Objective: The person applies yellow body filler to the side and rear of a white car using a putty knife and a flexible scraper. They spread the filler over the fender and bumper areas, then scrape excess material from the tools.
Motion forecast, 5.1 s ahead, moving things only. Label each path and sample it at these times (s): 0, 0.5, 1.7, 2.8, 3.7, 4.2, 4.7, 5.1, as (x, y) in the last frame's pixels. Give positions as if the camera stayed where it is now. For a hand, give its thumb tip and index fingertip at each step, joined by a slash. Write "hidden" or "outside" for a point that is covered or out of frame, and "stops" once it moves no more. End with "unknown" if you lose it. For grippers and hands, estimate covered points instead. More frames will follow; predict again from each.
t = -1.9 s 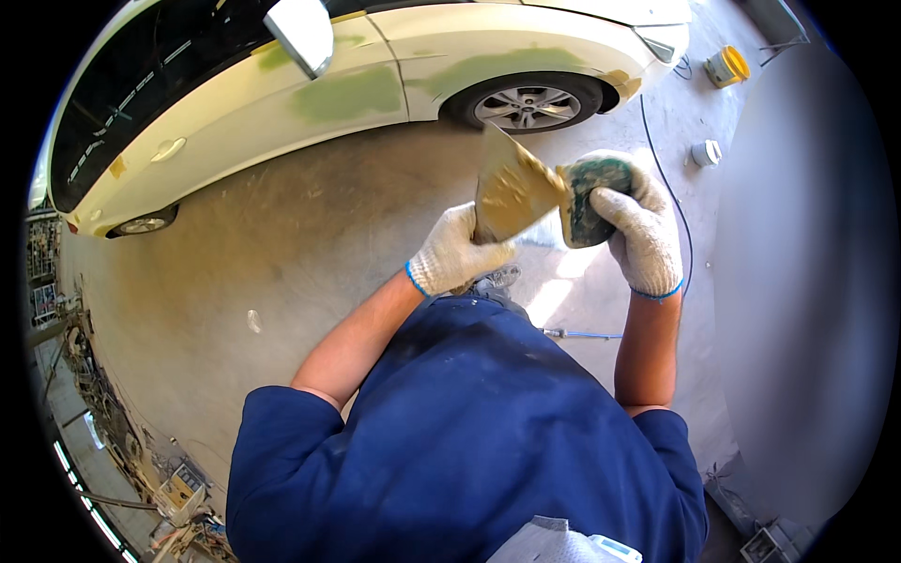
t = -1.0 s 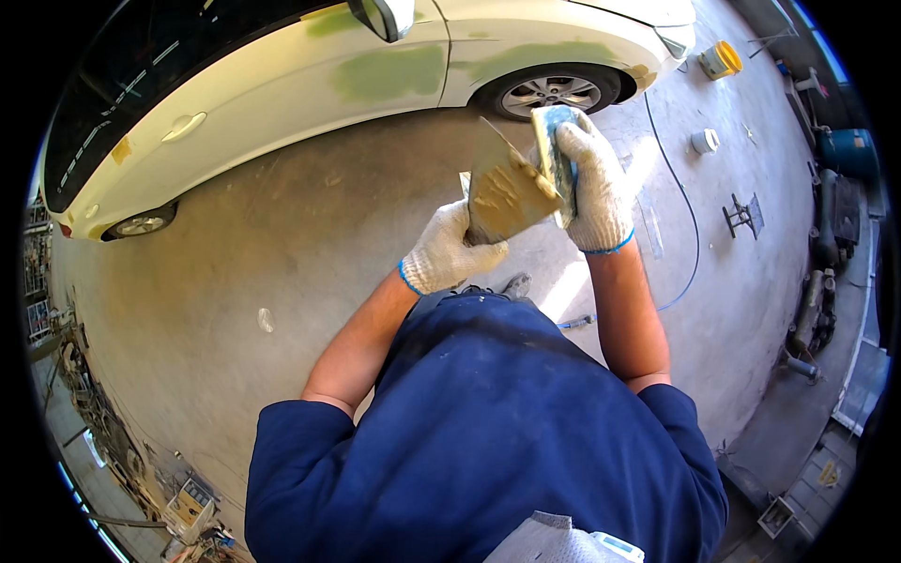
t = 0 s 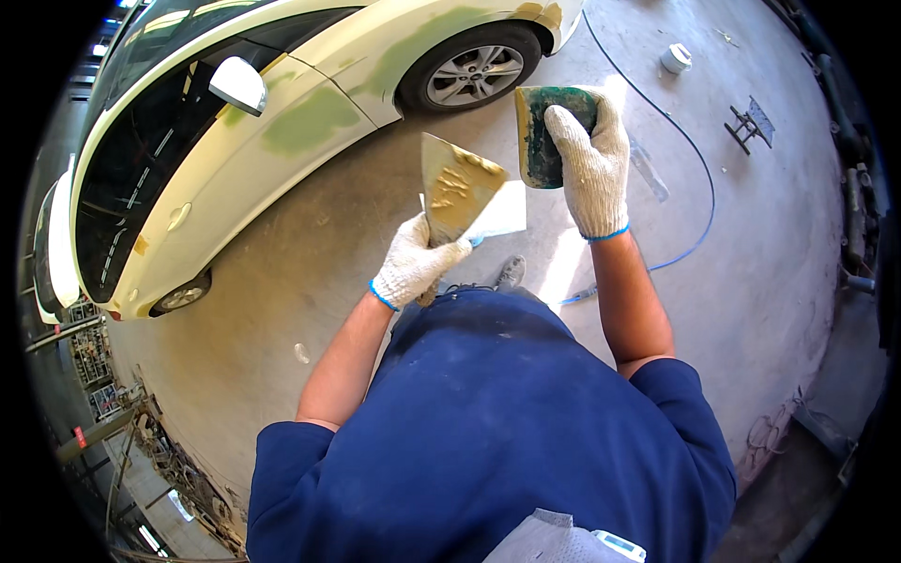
triangular putty knife: (455, 190) (486, 200) (491, 202) (441, 183) (472, 216) (464, 191) (446, 173) (489, 222)
green flexible scraper: (552, 132) (573, 142) (578, 155) (552, 139) (556, 152) (560, 167) (550, 184) (568, 162)
rectangular metal scraper: (500, 210) (518, 228) (519, 235) (500, 197) (528, 239) (519, 218) (496, 200) (535, 253)
left hand: (469, 242)/(464, 220) (489, 255)/(483, 234) (493, 260)/(487, 236) (469, 245)/(465, 222) (480, 273)/(477, 245) (485, 253)/(483, 223) (471, 241)/(468, 225) (491, 281)/(488, 250)
right hand: (551, 112)/(556, 99) (573, 131)/(575, 109) (582, 139)/(582, 114) (554, 115)/(552, 86) (563, 127)/(546, 98) (565, 122)/(528, 124) (551, 147)/(541, 128) (569, 135)/(569, 114)

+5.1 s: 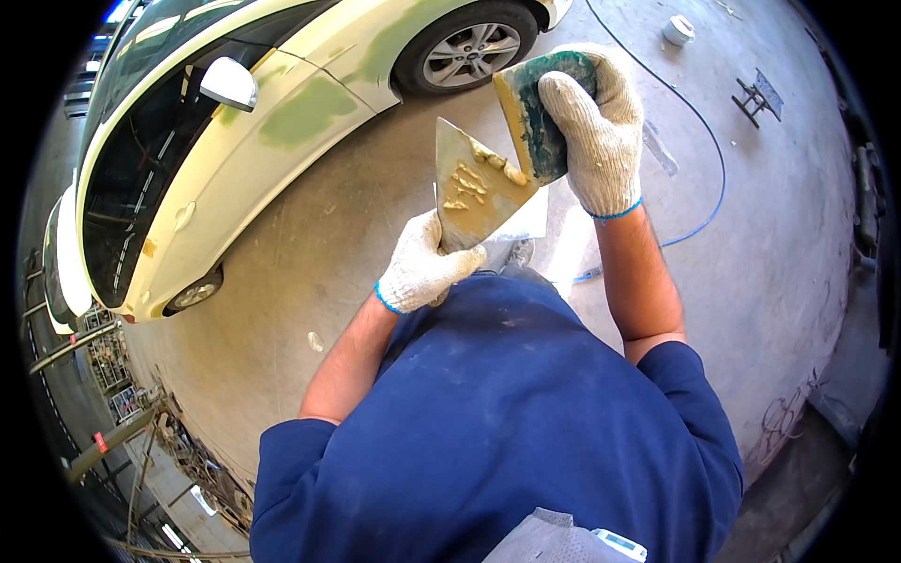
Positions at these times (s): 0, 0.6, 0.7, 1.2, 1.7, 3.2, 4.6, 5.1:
triangular putty knife: (474, 190) (465, 182) (445, 159) (397, 167) (294, 161) outside outside outside
green flexible scraper: (541, 113) (534, 113) (524, 122) (414, 112) (238, 130) outside outside outside
rectangular metal scraper: (525, 220) (515, 213) (503, 192) (447, 193) (320, 173) outside outside outside
left hand: (478, 250)/(475, 220) (474, 239)/(470, 214) (462, 220)/(457, 201) (414, 222)/(412, 201) (301, 202)/(308, 188) outside outside outside
right hand: (537, 83)/(538, 63) (527, 92)/(541, 67) (513, 105)/(527, 75) (416, 103)/(429, 76) (265, 107)/(271, 96) outside outside outside

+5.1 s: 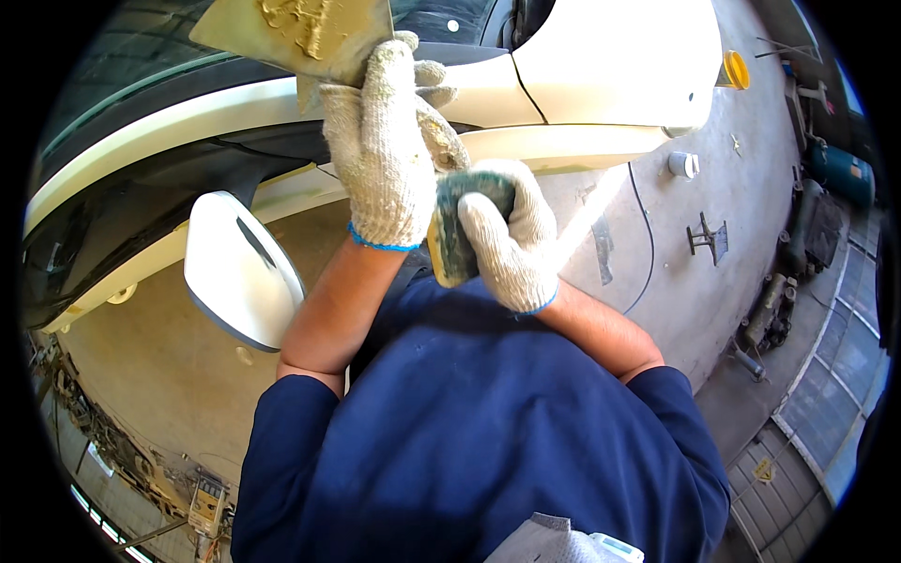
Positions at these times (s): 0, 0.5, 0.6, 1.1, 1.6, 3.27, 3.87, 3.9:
triangular putty knife: (317, 31) (432, 38) (488, 42) (404, 56) (317, 297) (461, 305) (459, 339) (459, 342)
green flexible scraper: (463, 222) (686, 171) (718, 146) (707, 153) (533, 44) (499, 226) stops
rectangular metal scraper: (308, 93) (439, 118) (501, 122) (460, 21) (353, 245) (541, 330) (534, 350) (535, 353)
left hand: (388, 52)/(394, 42) (518, 82)/(509, 67) (564, 92)/(545, 68) (481, 105)/(480, 95) (397, 298)/(387, 284) (466, 362)/(466, 330) (447, 398)/(450, 363) (443, 400)/(446, 366)
right hand: (461, 211)/(460, 186) (595, 129)/(597, 106) (637, 108)/(633, 85) (606, 122)/(589, 109) (530, 19)/(532, 4) (560, 325)/(560, 309) (556, 347)/(557, 328) (551, 349)/(552, 330)

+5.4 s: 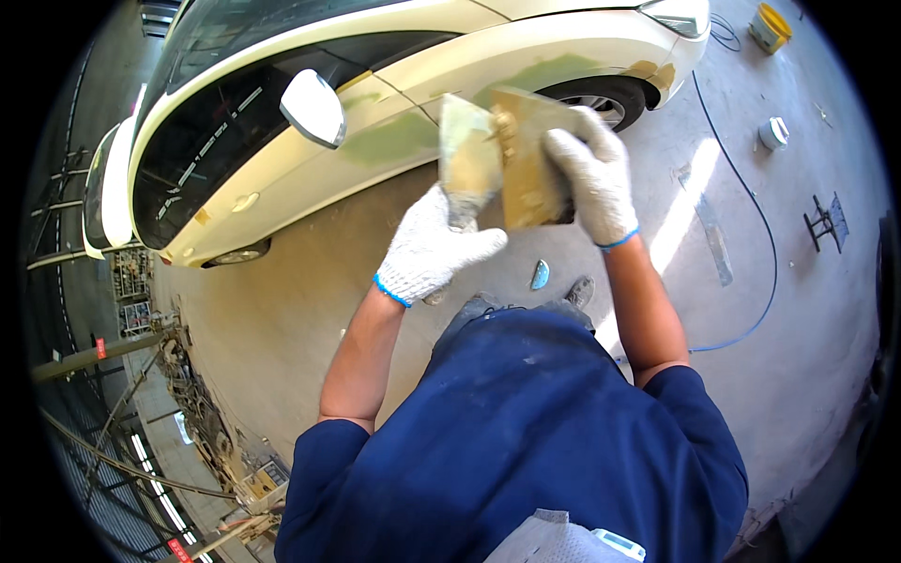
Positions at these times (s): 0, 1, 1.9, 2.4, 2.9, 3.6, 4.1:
triangular putty knife: (469, 158) (648, 62) (571, 542) (611, 555) outside outside (672, 496)
rectangular metal scraper: (532, 158) (600, 56) (428, 360) (574, 561) outside (556, 559) (671, 473)
left hand: (497, 232)/(479, 190) (604, 130)/(615, 115) (572, 525)/(580, 519) (610, 542)/(609, 539) outside/(580, 562) (612, 561)/(604, 555) (706, 476)/(693, 474)
right hand: (551, 135)/(545, 123) (603, 106)/(602, 57) (439, 378)/(438, 373) outside/(570, 560) outside outside/(557, 556) (675, 482)/(649, 486)

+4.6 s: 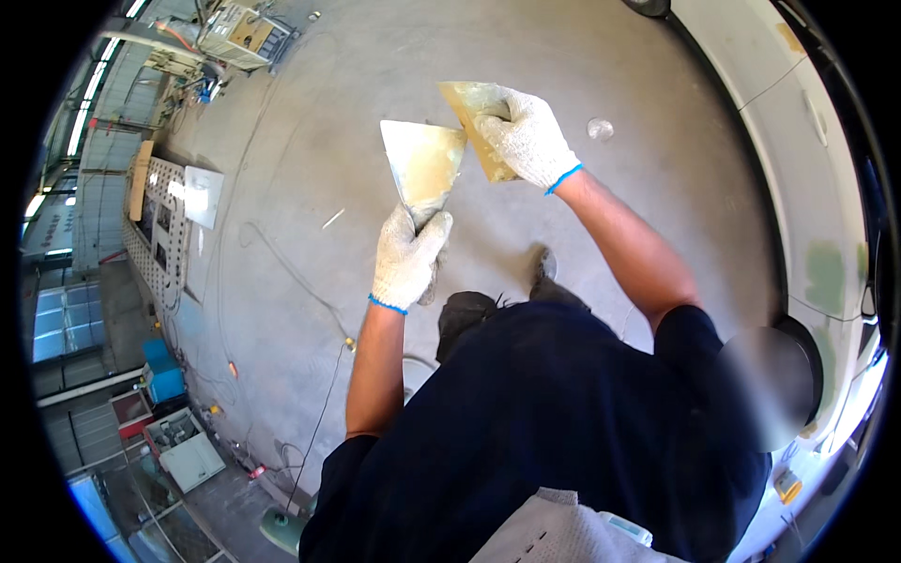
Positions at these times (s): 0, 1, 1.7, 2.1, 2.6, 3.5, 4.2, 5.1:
triangular putty knife: (422, 165) (317, 23) outside outside outside outside outside outside
rectangular metal scraper: (481, 128) (337, 7) outside outside outside outside outside outside
left hand: (463, 227)/(458, 216) (319, 39)/(323, 38) outside outside outside outside outside outside
right hand: (484, 149)/(463, 132) (334, 9)/(334, 8) outside outside outside outside outside outside

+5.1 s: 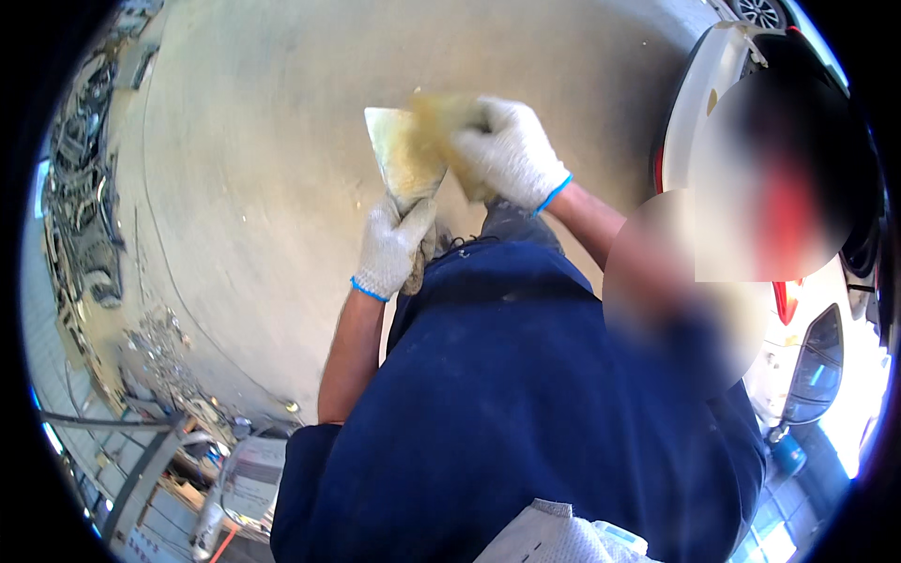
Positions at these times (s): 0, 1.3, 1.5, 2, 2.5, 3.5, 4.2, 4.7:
triangular putty knife: (405, 155) outside outside hidden hidden hidden hidden hidden
rectangular metal scraper: (453, 141) outside hidden hidden hidden hidden hidden hidden
left hand: (432, 204)/(437, 216) outside outside unknown
right hand: (459, 134)/(450, 120) outside unknown

